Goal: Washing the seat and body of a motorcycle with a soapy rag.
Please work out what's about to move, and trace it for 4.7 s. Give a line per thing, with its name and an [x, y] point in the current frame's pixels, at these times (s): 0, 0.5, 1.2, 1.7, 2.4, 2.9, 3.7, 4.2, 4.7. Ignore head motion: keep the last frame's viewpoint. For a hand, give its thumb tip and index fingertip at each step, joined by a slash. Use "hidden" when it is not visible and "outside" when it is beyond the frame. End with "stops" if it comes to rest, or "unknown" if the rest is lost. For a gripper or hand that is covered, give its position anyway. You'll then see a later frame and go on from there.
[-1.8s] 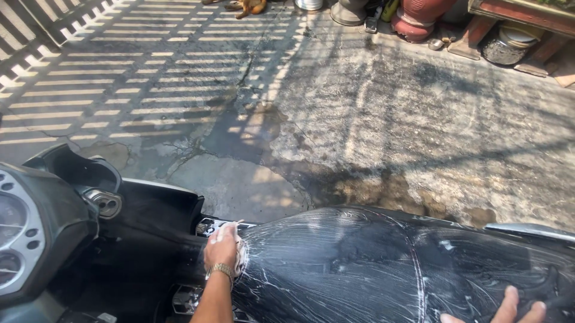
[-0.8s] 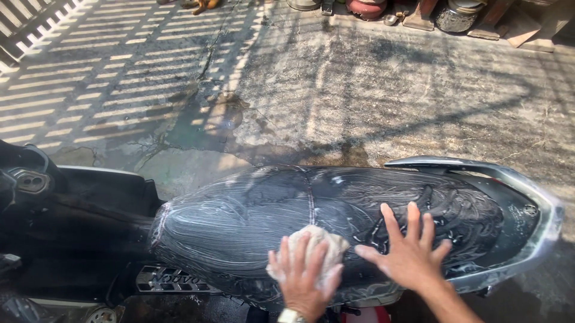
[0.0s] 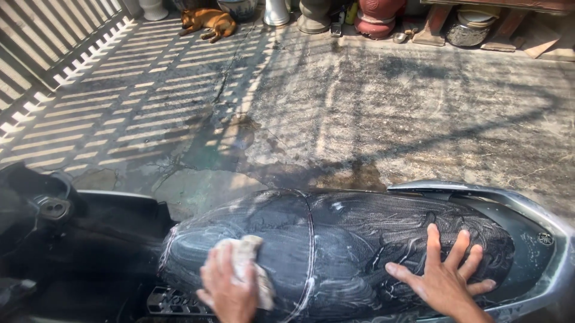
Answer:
soapy beige rag: [244, 268] [379, 201] [245, 255] [229, 270] [371, 260] [422, 241] [478, 217] [501, 226] [512, 216]
left hand: [250, 261]/[226, 244] [414, 207]/[397, 187] [258, 245]/[234, 225] [235, 260]/[208, 249] [395, 276]/[374, 242] [470, 256]/[450, 217] [516, 216]/[480, 195] [539, 235]/[527, 208] [536, 218]/[512, 195]
right hand: [391, 268]/[431, 228] [399, 277]/[440, 234] [420, 274]/[457, 233] [414, 270]/[462, 231] [416, 271]/[455, 220] [506, 281]/[521, 226] [532, 302]/[533, 208] [545, 290]/[519, 228] outside/[565, 224]

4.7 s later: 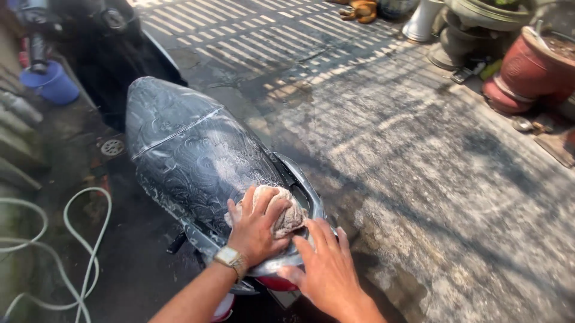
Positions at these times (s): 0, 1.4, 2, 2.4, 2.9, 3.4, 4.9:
soapy beige rag: [271, 212] [262, 262] [252, 253] [243, 249] [240, 259] [237, 226] [239, 314]
left hand: [291, 234]/[286, 201] [272, 249]/[269, 242] [253, 239]/[249, 235] [229, 244]/[219, 249] [224, 253]/[214, 257] [234, 215]/[219, 217] outside
right hand: [284, 271]/[293, 247] [324, 265]/[300, 236] [313, 229]/[279, 207] [311, 223]/[269, 207] [307, 224]/[263, 213] [304, 225]/[265, 205] [264, 317]/outside

